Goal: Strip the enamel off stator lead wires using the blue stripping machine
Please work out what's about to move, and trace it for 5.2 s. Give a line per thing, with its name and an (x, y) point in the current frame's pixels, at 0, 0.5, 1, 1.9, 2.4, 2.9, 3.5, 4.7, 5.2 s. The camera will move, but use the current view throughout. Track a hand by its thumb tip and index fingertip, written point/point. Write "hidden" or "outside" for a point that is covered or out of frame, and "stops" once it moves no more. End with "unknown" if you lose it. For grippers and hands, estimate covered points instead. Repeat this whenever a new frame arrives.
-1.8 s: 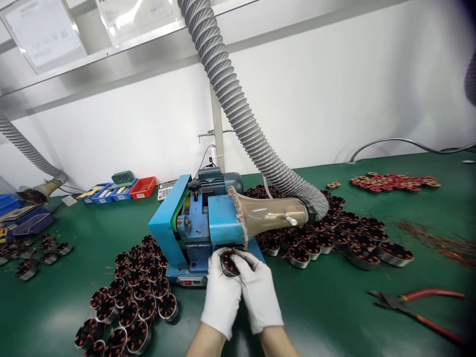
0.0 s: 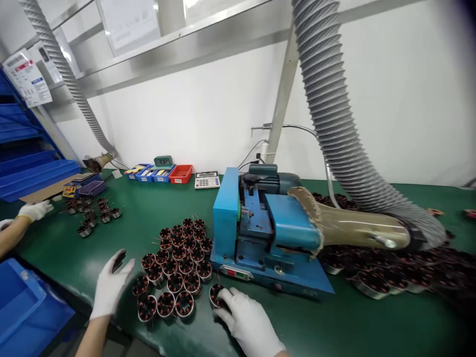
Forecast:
copper-wound stator: (218, 296) (276, 325) (313, 331) (294, 266) (312, 332) (327, 348) (294, 267) (315, 319) (303, 337)
left hand: (135, 258)/(126, 249) (286, 335)/(268, 291) (334, 355)/(317, 306) (311, 271)/(291, 250) (333, 352)/(317, 311) (334, 350)/(327, 315) (300, 271)/(288, 252) (320, 324)/(305, 293) (312, 319)/(297, 299)
right hand: (221, 306)/(217, 301) (295, 312)/(279, 284) (361, 316)/(352, 306) (306, 257)/(292, 252) (353, 295)/(356, 327) (387, 274)/(372, 273) (303, 255)/(290, 250) outside/(342, 311) (408, 313)/(368, 301)

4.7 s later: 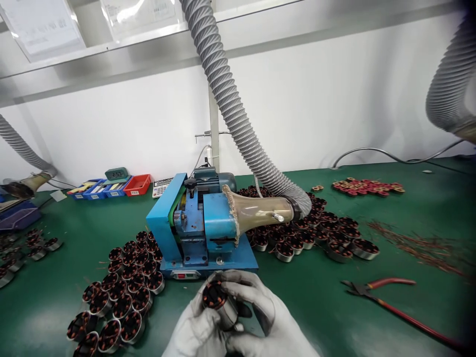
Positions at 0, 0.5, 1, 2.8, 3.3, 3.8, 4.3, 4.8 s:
copper-wound stator: (219, 301) (218, 320) (226, 324) (39, 323) hidden hidden hidden hidden
copper-wound stator: (132, 327) (132, 327) (132, 327) (132, 327) (132, 331) (213, 319) (215, 326) (224, 318)
left hand: (215, 305)/(221, 280) (220, 302)/(218, 287) (240, 328)/(227, 291) (59, 309)/(44, 309) outside/(139, 325) (193, 347)/(191, 302) (204, 297)/(210, 298) (234, 326)/(218, 288)
right hand: (231, 337)/(227, 288) (259, 275)/(248, 273) (254, 262)/(250, 258) unknown

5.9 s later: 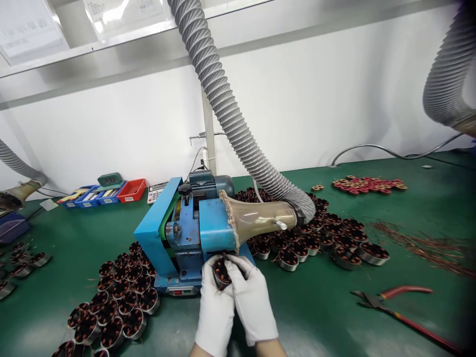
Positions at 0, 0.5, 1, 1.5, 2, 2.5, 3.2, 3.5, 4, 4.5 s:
copper-wound stator: (222, 273) (228, 346) (225, 305) (222, 281) (226, 283) (220, 328) (228, 356) (227, 323) (222, 274) (222, 314)
left hand: (234, 281)/(221, 260) (236, 338)/(222, 313) unknown
right hand: (228, 263)/(220, 260) (237, 284)/(234, 283) (239, 273)/(233, 276) (223, 267)/(216, 262) (228, 273)/(220, 269) (247, 331)/(236, 313) (230, 310)/(231, 300) (232, 293)/(230, 284) (224, 263)/(219, 261) (225, 295)/(220, 289)

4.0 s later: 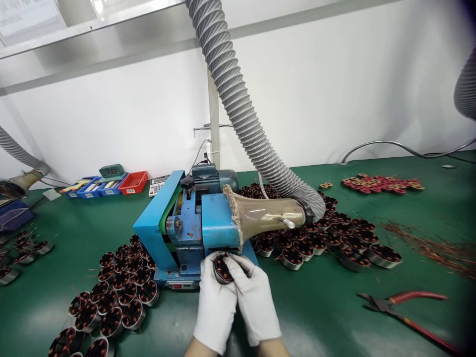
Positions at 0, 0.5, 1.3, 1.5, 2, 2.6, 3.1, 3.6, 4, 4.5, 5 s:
copper-wound stator: (223, 269) (222, 311) outside hidden hidden hidden hidden hidden hidden hidden hidden
copper-wound stator: (133, 315) (133, 315) (133, 315) (133, 315) (144, 329) (211, 349) (217, 303) (221, 272) (222, 268) (226, 325) (223, 340)
left hand: (235, 274)/(222, 254) (235, 304)/(224, 283) (25, 327)/(12, 327) (21, 314)/outside (57, 320)/(52, 307) outside/(211, 306) unknown
right hand: (226, 260)/(220, 256) (227, 292)/(221, 286) unknown

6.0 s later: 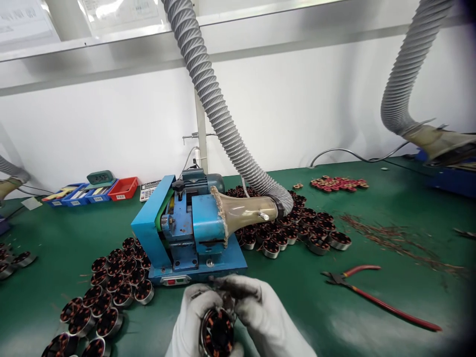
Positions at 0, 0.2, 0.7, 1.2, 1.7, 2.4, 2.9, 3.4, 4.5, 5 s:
copper-wound stator: (216, 332) (221, 327) (211, 282) (214, 263) (212, 265) (220, 314) (211, 281) (214, 261) (176, 329) outside
left hand: (226, 337)/(221, 300) (229, 321)/(224, 298) (219, 286)/(209, 262) (219, 267)/(213, 248) (221, 272)/(211, 252) (229, 320)/(218, 286) (221, 285)/(208, 263) (220, 263)/(213, 247) (168, 347)/(173, 305) (16, 330)/outside
right hand: (229, 289)/(221, 278) (220, 273)/(222, 279) (210, 267)/(207, 263) (212, 251)/(208, 248) (212, 256)/(207, 255) (216, 276)/(216, 270) (213, 263)/(210, 260) (214, 248)/(209, 246) (172, 349)/(168, 333) unknown

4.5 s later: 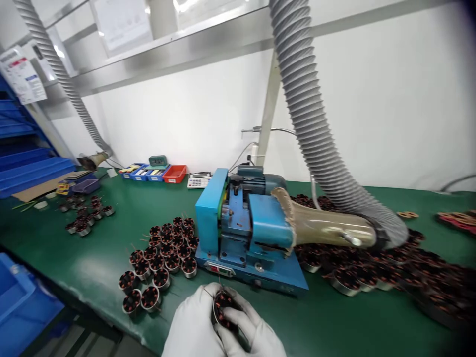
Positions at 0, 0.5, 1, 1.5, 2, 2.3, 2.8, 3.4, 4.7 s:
copper-wound stator: (225, 309) (94, 257) hidden hidden hidden hidden hidden hidden hidden
copper-wound stator: (189, 267) (189, 267) (189, 266) (252, 317) (258, 321) (286, 332) (276, 302) (267, 263) (287, 327)
left hand: (216, 321)/(224, 288) (107, 253)/(96, 249) (191, 285)/(192, 272) (227, 314)/(225, 289) (264, 354)/(256, 298) (297, 356)/(287, 305) (281, 319)/(276, 281) (278, 271)/(268, 249) (293, 340)/(294, 303)

